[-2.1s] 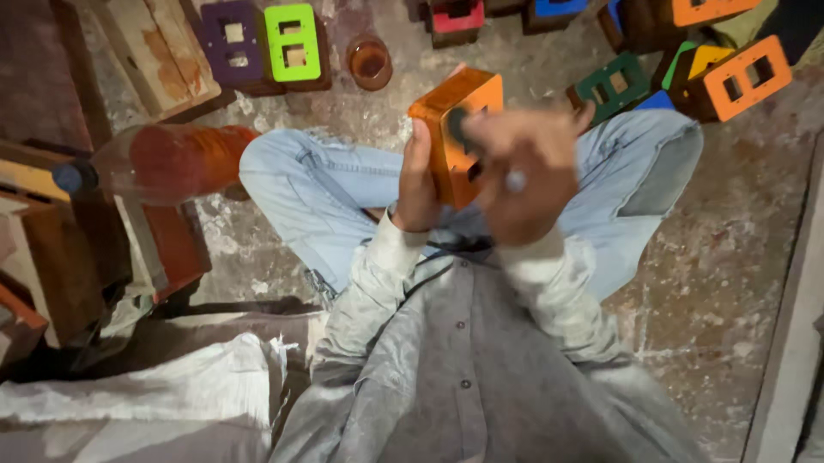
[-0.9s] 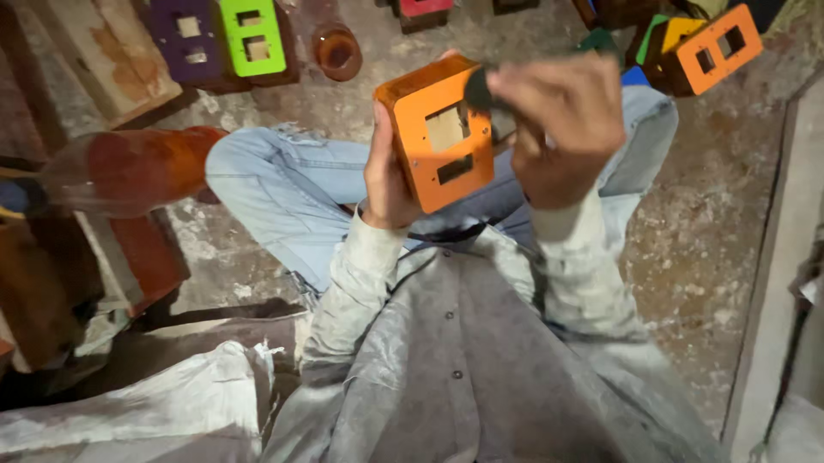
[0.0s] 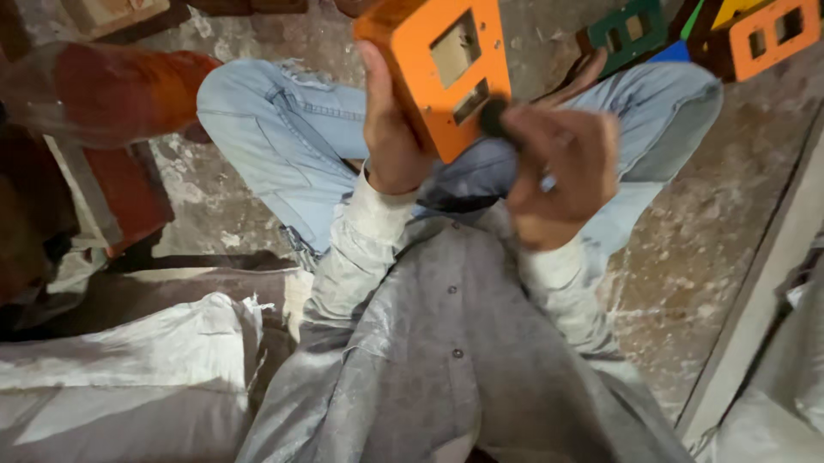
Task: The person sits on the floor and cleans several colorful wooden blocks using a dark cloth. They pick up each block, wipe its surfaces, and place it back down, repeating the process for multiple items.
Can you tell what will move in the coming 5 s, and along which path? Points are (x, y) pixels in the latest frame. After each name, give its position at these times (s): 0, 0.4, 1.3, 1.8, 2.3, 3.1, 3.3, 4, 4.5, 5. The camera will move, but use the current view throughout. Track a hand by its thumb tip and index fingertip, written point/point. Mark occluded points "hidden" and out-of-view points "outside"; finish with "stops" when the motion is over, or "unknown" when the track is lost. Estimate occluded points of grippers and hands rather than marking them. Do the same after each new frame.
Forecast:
orange-faced wooden block: (440, 71) (453, 73) (441, 79) (450, 82) (441, 82) (476, 111) (485, 106) (382, 96) (455, 67) (458, 41)
dark wadded cloth: (497, 118) (458, 166) (518, 87) (455, 141) (471, 166) (529, 89) (500, 120) (589, 62) (559, 68) (553, 55)
left hand: (359, 59)/(419, 30) (373, 66)/(441, 45) (365, 73)/(430, 45) (381, 77)/(441, 59) (359, 64)/(423, 41) (434, 80)/(489, 70) (433, 95)/(489, 63) (308, 77)/(363, 65) (474, 35)/(466, 26) (454, 74)/(443, 25)
right hand: (514, 152)/(496, 131) (477, 181)/(469, 151) (530, 105)/(530, 84) (505, 142)/(479, 120) (500, 171)/(482, 163) (555, 97)/(553, 78) (550, 114)/(533, 105) (592, 74)/(603, 49) (566, 77)/(572, 56) (560, 67)/(566, 45)

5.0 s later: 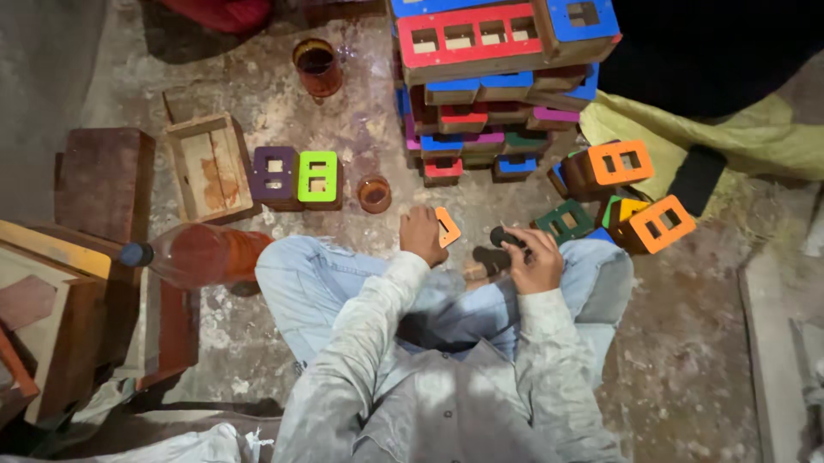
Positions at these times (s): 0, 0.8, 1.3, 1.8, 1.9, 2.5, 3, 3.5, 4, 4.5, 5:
orange-faced wooden block: (444, 226) (319, 182) (322, 180) (326, 177) (314, 185) (314, 185) (314, 185) (314, 185) (314, 185) hidden hidden
orange-faced wooden block: (618, 163) (618, 163) (618, 163) (618, 163) (622, 164) (641, 167) (605, 186) (436, 257) (418, 261) stops
dark wadded cloth: (502, 237) (493, 248) (491, 245) (496, 248) (493, 251) hidden hidden (502, 242) (418, 246) (406, 248) (414, 251)
left hand: (440, 248)/(431, 217) (331, 184)/(299, 180) unknown
right hand: (508, 244)/(509, 231) (498, 256)/(496, 240) (498, 253)/(497, 239) (497, 252)/(500, 240) (496, 255)/(499, 243) (492, 266)/(492, 258) (486, 272)/(488, 262) (505, 249)/(505, 237) (441, 251)/(428, 235) (432, 250)/(413, 237) (435, 243)/(421, 233)

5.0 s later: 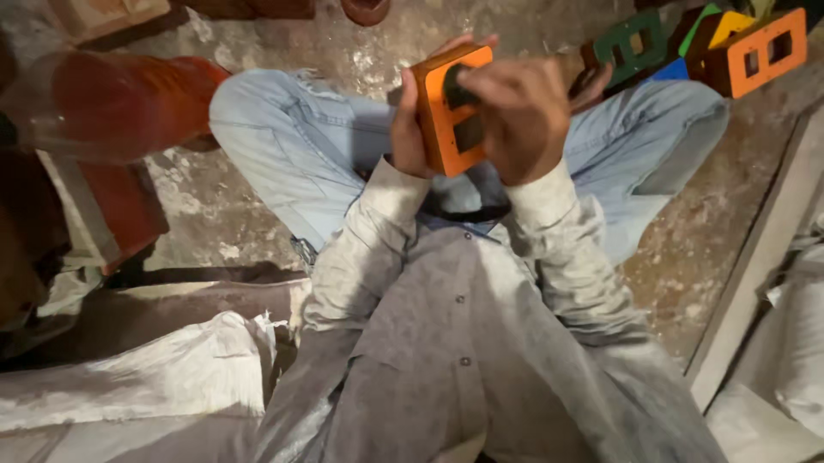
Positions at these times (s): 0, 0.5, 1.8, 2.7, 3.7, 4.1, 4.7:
orange-faced wooden block: (455, 108) (446, 92) (435, 94) (450, 95) (450, 101) (448, 99) (435, 104)
dark wadded cloth: (458, 85) (486, 94) (455, 146) (441, 131) (443, 155) (484, 89) (609, 56)
left hand: (396, 61)/(464, 36) (381, 54)/(457, 30) (360, 61)/(437, 40) (389, 67)/(458, 53) (382, 57)/(464, 40) (380, 59)/(459, 37) (364, 61)/(457, 23)
right hand: (493, 71)/(477, 52) (522, 98)/(496, 78) (484, 164)/(476, 127) (479, 144)/(451, 120) (472, 177)/(448, 146) (512, 118)/(485, 90) (611, 73)/(618, 50)

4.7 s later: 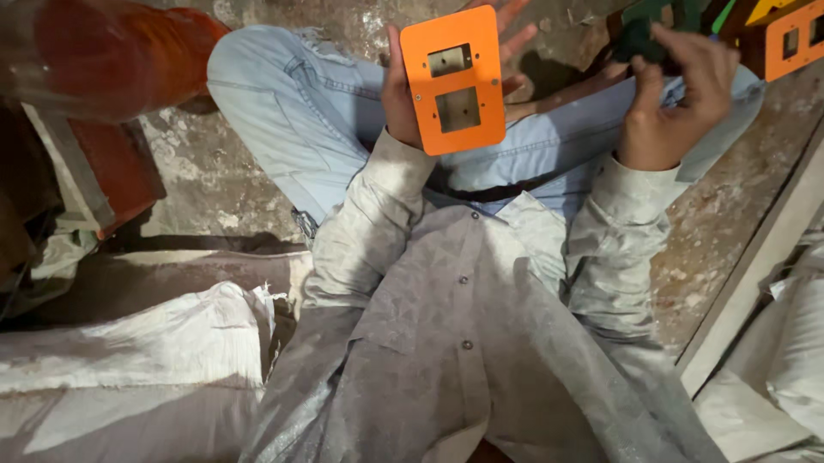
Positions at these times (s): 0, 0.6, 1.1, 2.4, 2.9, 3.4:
orange-faced wooden block: (453, 81) (491, 84) (529, 100) hidden hidden outside
dark wadded cloth: (642, 41) (554, 77) hidden (552, 89) (550, 88) (544, 90)
left hand: (380, 28)/outside (426, 37)/(489, 39) (499, 75)/(487, 31) unknown
right hand: (642, 59)/(654, 34) (556, 85)/(558, 65) (553, 106)/(554, 89) (556, 98)/(564, 78) stops

